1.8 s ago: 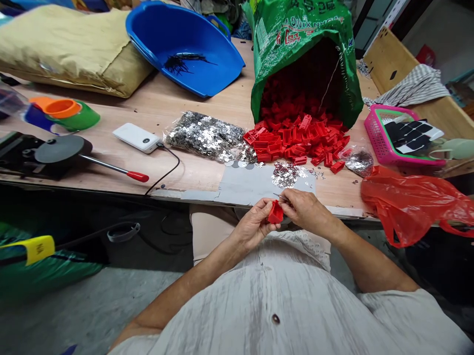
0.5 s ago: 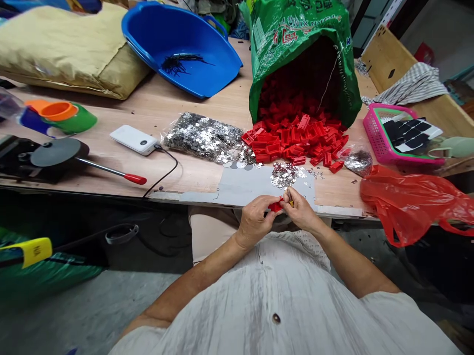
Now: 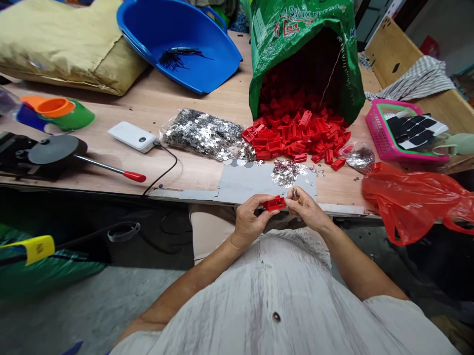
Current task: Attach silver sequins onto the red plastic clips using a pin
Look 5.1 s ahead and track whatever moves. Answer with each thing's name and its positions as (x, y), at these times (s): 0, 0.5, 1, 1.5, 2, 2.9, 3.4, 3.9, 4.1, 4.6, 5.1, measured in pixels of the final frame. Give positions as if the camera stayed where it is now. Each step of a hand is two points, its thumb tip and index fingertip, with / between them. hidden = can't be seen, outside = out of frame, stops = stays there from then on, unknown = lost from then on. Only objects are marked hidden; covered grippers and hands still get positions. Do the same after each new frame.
red plastic clip: (275, 203) (276, 207) (275, 207) (274, 211) (270, 202) (268, 198) (272, 201) (273, 204) (272, 199) (265, 196) (268, 195)
pin tool with yellow band: (295, 196) (294, 203) (294, 203) (294, 209) (290, 207) (282, 204) (286, 203) (290, 202) (292, 201) (287, 200) (281, 202)
left hand: (278, 211)/(275, 199) (280, 212)/(279, 202) (280, 213)/(277, 204) (276, 219)/(272, 206) (271, 208)/(268, 192) (270, 199)/(269, 184) (274, 203)/(277, 190) (274, 205)/(277, 190) (274, 205)/(273, 186) (271, 203)/(273, 191) (274, 203)/(279, 192)
right hand: (286, 199)/(290, 200) (285, 206)/(288, 202) (285, 207)/(286, 204) (285, 214)/(282, 206) (311, 183)/(314, 185) (285, 206)/(276, 206) (280, 217)/(274, 219) (278, 218)/(276, 214) (283, 206)/(281, 202) (287, 204)/(281, 197) (285, 204)/(278, 200)

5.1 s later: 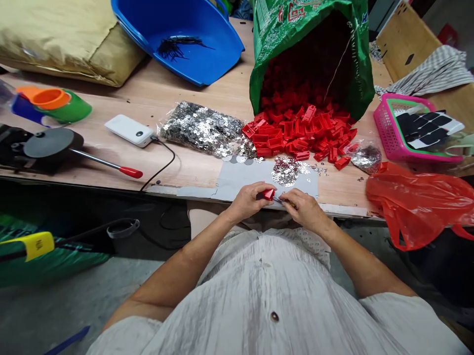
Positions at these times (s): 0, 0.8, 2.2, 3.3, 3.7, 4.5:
red plastic clip: (268, 194) (267, 194) (271, 200) (271, 213) hidden hidden
pin tool with yellow band: (281, 201) (280, 198) hidden hidden (278, 203) (260, 223)
left hand: (274, 203)/(279, 191) (274, 203)/(277, 194) (269, 196)/(266, 198) (268, 210)/(266, 213) (269, 216)/(268, 207) (253, 209)/(262, 217)
right hand: (285, 203)/(278, 200) (282, 200)/(276, 200) (285, 206)/(277, 188) (280, 210)/(279, 199) (279, 207)/(275, 203) (360, 177)/(354, 171)

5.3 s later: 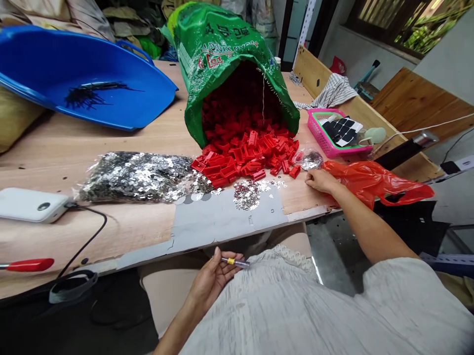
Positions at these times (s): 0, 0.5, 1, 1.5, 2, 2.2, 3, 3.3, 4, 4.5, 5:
right hand: (308, 182)/(308, 182) (289, 184)/(287, 185) (276, 181)/(273, 182) (279, 177)/(277, 177) (271, 182)/(269, 182) (274, 177)/(272, 177) (272, 173)/(272, 172) (274, 174)/(273, 173) (271, 179)/(269, 179) (268, 180)/(266, 180) (278, 182)/(275, 183)

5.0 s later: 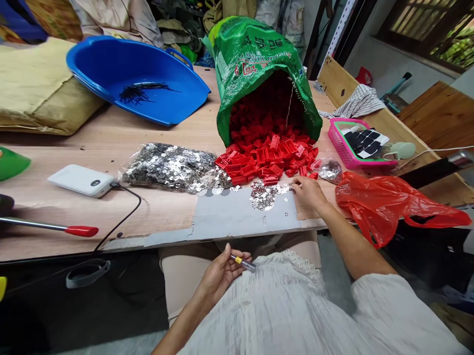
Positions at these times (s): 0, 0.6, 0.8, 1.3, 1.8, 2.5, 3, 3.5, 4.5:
right hand: (294, 187)/(291, 187) (297, 187)/(293, 186) (303, 185)/(300, 183) (297, 185)/(294, 185) (297, 183)/(294, 183) (287, 182)/(285, 183) (286, 183)/(284, 184) (284, 188)/(281, 187) (287, 181)/(285, 182)

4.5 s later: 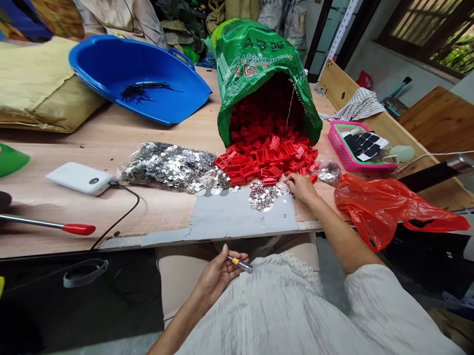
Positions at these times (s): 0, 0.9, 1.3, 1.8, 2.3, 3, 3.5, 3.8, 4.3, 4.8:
right hand: (287, 182)/(284, 183) (285, 188)/(283, 187) (281, 192)/(279, 192) (295, 184)/(293, 185) (310, 194)/(309, 196) (291, 191)/(288, 191) (294, 187)/(291, 185) (320, 195)/(317, 195) (296, 196)/(292, 194) (296, 197)/(296, 196)

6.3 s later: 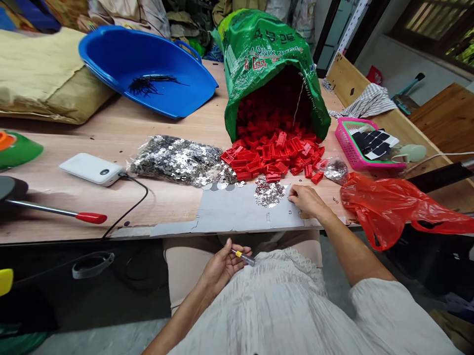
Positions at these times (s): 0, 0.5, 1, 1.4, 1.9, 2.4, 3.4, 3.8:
left hand: (233, 240)/(241, 249) (233, 240)/(240, 248) (232, 240)/(241, 249) (233, 240)/(241, 249) (229, 238)/(235, 255) (214, 183)/(215, 174) (205, 171)/(208, 172) (201, 164)/(204, 165)
right hand: (291, 197)/(290, 198) (291, 187)/(286, 185) (286, 193)/(282, 192) (288, 199)/(288, 200) (272, 190)/(268, 187) (239, 178)/(230, 176) (231, 188)/(225, 173) (214, 189)/(218, 168)

